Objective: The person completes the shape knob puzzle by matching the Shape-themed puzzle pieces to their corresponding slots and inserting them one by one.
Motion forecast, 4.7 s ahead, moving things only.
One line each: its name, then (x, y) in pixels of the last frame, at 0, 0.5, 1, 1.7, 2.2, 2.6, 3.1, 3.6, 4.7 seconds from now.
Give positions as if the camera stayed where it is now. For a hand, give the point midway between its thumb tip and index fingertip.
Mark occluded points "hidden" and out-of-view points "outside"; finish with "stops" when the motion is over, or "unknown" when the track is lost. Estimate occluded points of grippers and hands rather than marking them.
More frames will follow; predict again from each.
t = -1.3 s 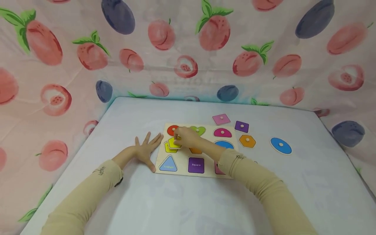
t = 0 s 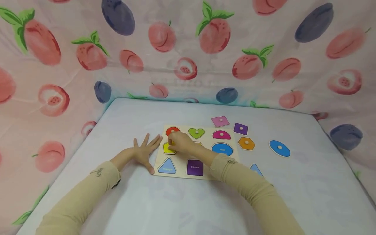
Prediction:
right hand: (170, 147) (170, 147) (171, 148) (171, 147) (171, 148) (173, 147) (184, 145) (198, 142) (231, 142)

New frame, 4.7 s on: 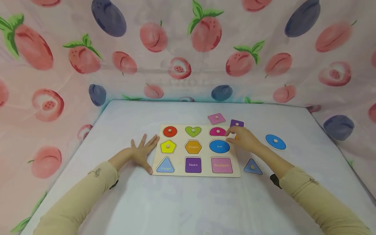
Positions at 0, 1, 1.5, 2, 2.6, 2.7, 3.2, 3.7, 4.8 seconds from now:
orange hexagon puzzle piece: (243, 139) (243, 139) (242, 139) (243, 139) (243, 139) (243, 138) (242, 138) (244, 137) (226, 138)
right hand: (227, 138) (243, 137) (242, 137) (243, 138) (243, 137) (243, 138) (243, 138) (244, 138) (226, 138)

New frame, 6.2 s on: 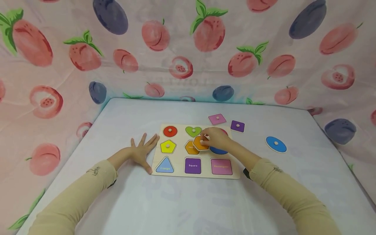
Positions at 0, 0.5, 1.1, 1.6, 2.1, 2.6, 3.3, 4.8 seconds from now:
orange hexagon puzzle piece: (201, 143) (194, 146) stops
right hand: (202, 142) (195, 146) (193, 146) (193, 146) (192, 147) (208, 142) (229, 139) (269, 140)

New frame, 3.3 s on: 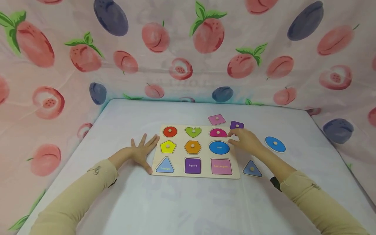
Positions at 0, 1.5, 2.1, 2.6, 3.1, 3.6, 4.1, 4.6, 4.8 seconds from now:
blue oval puzzle piece: (276, 144) (276, 144) (276, 145) (276, 145) (276, 145) (276, 145) (271, 143) (257, 141) (252, 140)
right hand: (229, 140) (268, 140) (273, 142) (276, 145) (277, 145) (276, 144) (271, 143) (257, 141) (253, 140)

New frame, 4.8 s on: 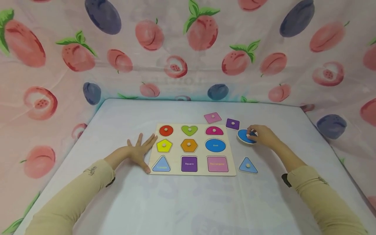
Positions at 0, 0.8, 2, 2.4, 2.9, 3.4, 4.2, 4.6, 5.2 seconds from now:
blue oval puzzle piece: (247, 136) (230, 137) (215, 143) stops
right hand: (248, 136) (231, 137) (216, 143) (216, 145) (216, 146) (215, 146) (216, 144) (222, 147) (234, 150)

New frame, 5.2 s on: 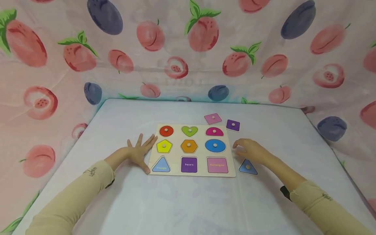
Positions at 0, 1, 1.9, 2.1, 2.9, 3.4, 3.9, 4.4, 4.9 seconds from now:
light blue triangle puzzle piece: (248, 167) (248, 167) (248, 166) (248, 166) (228, 159) (212, 155) (195, 157) (183, 159) (171, 159)
right hand: (234, 151) (247, 167) (247, 166) (247, 165) (228, 159) (212, 157) (195, 159) (183, 160) (173, 160)

